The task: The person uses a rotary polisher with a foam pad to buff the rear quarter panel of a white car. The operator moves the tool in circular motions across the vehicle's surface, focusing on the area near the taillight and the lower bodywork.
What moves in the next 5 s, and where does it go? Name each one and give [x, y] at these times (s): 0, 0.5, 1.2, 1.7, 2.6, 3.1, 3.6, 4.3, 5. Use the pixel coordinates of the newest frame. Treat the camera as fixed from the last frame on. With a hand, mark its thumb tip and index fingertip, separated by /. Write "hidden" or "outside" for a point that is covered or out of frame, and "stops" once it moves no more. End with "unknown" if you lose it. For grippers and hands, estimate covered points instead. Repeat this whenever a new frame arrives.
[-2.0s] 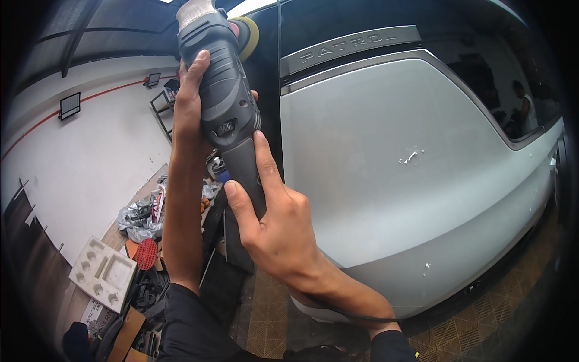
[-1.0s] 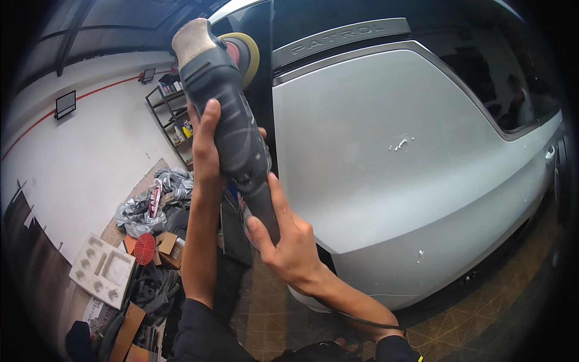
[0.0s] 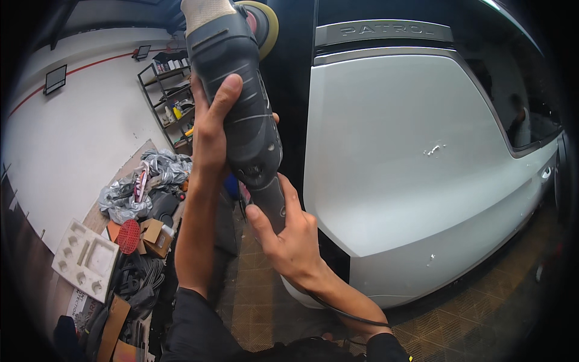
rotary polisher with yellow foam pad: [237, 86] [242, 159] [211, 79] [215, 96] [220, 137] [188, 94] [191, 118] [217, 158] [221, 157]
left hand: [232, 78]/[236, 74] [247, 183]/[249, 151] [204, 53]/[221, 45] [198, 122]/[208, 80] [189, 171]/[211, 102] [189, 81]/[198, 52] [167, 144]/[200, 88] [176, 192]/[199, 127] [185, 203]/[191, 140]
right hand: [252, 211]/[279, 177] [262, 269]/[290, 238] [181, 170]/[234, 134] [184, 201]/[238, 162] [174, 189]/[227, 171] [154, 121]/[222, 98] [153, 165]/[205, 151] [164, 194]/[209, 185] [168, 204]/[206, 185]

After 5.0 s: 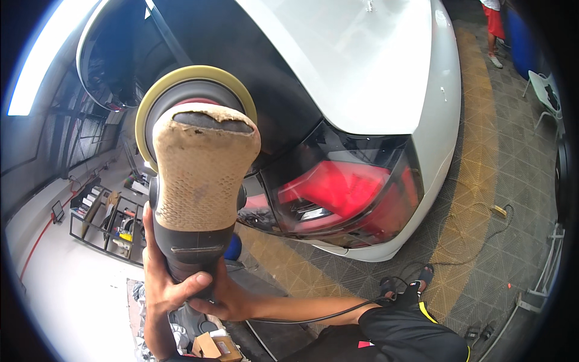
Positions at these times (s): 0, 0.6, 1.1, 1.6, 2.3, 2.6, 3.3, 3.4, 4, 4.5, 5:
rotary polisher with yellow foam pad: [195, 195] [190, 187] [231, 194] [152, 121] [231, 220] [229, 222] [259, 226] [242, 218] [294, 230] [232, 149] [160, 56]
left hand: [208, 278]/[147, 206] [204, 271]/[165, 214] [225, 278]/[168, 204] [139, 169]/[136, 141] [259, 293]/[178, 241] [265, 296]/[182, 248] [293, 293]/[194, 246] [288, 289]/[189, 248] [341, 300]/[232, 235] [272, 218]/[169, 171] [145, 56]/[135, 65]
right hand: [193, 306]/[208, 245] [199, 303]/[228, 237] [207, 315]/[219, 255] [173, 272]/[208, 172] [244, 331]/[259, 261] [255, 335]/[267, 263] [273, 336]/[282, 259] [274, 333]/[284, 253] outside/[275, 308] [250, 318]/[266, 206] [169, 226]/[216, 96]

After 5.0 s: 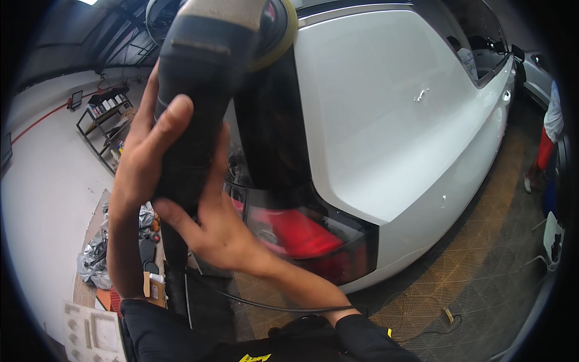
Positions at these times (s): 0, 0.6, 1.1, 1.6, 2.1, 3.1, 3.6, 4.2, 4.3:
rotary polisher with yellow foam pad: [201, 81] [248, 205] [245, 198] [186, 78] [215, 117] [245, 103] [220, 77] [220, 78] [223, 87]
left hand: [181, 101]/[184, 67] [235, 271]/[197, 196] [231, 262]/[198, 185] [169, 85]/[170, 52] [202, 152]/[171, 101] [234, 159]/[270, 104] [197, 78]/[243, 40] [196, 93]/[239, 49] [197, 108]/[241, 60]
right hand: [161, 208]/[233, 131] [207, 294]/[228, 249] [204, 285]/[227, 240] [155, 203]/[228, 120] [218, 290]/[248, 241] [247, 275]/[275, 224] [223, 240]/[258, 175] [226, 252]/[257, 190] [227, 261]/[261, 199]

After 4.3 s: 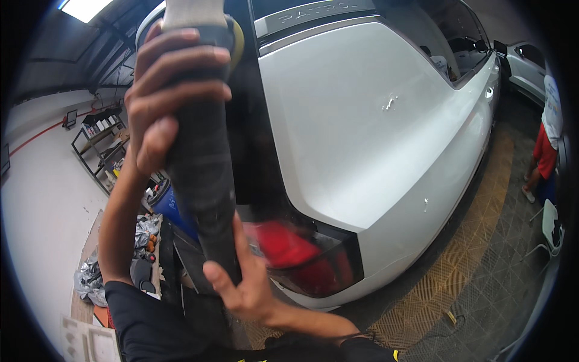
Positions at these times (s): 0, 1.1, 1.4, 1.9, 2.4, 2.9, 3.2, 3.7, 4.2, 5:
rotary polisher with yellow foam pad: [199, 113] [212, 79] [217, 171] [222, 229] [250, 298] [448, 214] [442, 159] [396, 240] [459, 165] [474, 154]
left hand: [175, 133]/[213, 89] [194, 37]/[231, 14] [204, 223]/[240, 172] [191, 300]/[182, 275] [253, 349]/[278, 304] [457, 269]/[443, 234] [473, 194]/[442, 182] [453, 241]/[433, 221] [488, 185]/[469, 171] [496, 186]/[472, 178]
right hand: [210, 265]/[240, 211] [206, 211]/[248, 149] [223, 310]/[243, 264] [255, 332]/[266, 307] [281, 358]/[296, 331] [420, 299]/[445, 262] [455, 241]/[460, 207] [449, 274]/[446, 226] [475, 228]/[485, 192] [482, 207]/[484, 197]

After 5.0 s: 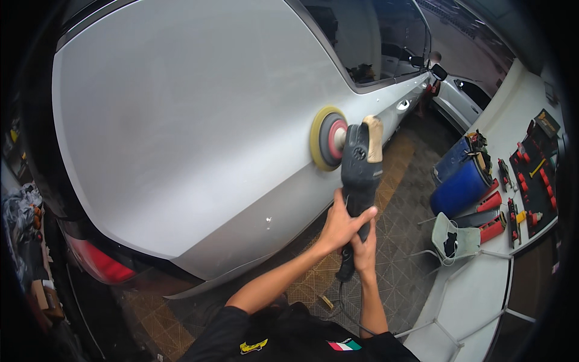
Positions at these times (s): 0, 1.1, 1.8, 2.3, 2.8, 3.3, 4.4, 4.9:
rotary polisher with yellow foam pad: [357, 167] [286, 200] [339, 115] [298, 61] [170, 87] [188, 209] [296, 172] [136, 266]
left hand: [375, 210]/[349, 190] [327, 250]/[313, 224] [367, 155]/[336, 138] [353, 115]/[304, 104] [249, 143]/[201, 119] [259, 234]/[236, 208] [314, 235]/[265, 207] [203, 277]/[169, 257]
right hand: [352, 230]/[359, 212] [315, 280]/[334, 240] [335, 186]/[347, 162] [313, 171]/[323, 150] [248, 208]/[266, 153] [275, 249]/[284, 201] [259, 266]/[260, 257] [224, 301]/[222, 268]

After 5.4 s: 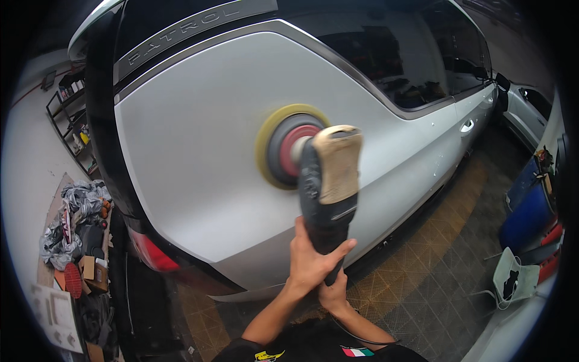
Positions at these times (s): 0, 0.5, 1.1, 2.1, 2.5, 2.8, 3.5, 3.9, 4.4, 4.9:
rotary polisher with yellow foam pad: [324, 186] [278, 205] [277, 244] [291, 234] [234, 223] [252, 206] [258, 210] [342, 154] [334, 108] [200, 157]
left hand: [353, 240]/[316, 216] [313, 261]/[276, 230] [341, 268]/[321, 243] [369, 249]/[342, 230] [308, 234]/[281, 218] [332, 232]/[304, 211] [336, 233]/[315, 214] [386, 193]/[359, 175] [376, 153]/[379, 137] [246, 181]/[235, 131]
right hand: [309, 274]/[325, 255] [269, 292]/[280, 271] [340, 298]/[343, 271] [363, 285]/[359, 260] [321, 276]/[318, 245] [322, 278]/[323, 251] [331, 275]/[334, 246] [366, 241]/[361, 222] [366, 221]/[354, 218] [298, 249]/[294, 204]

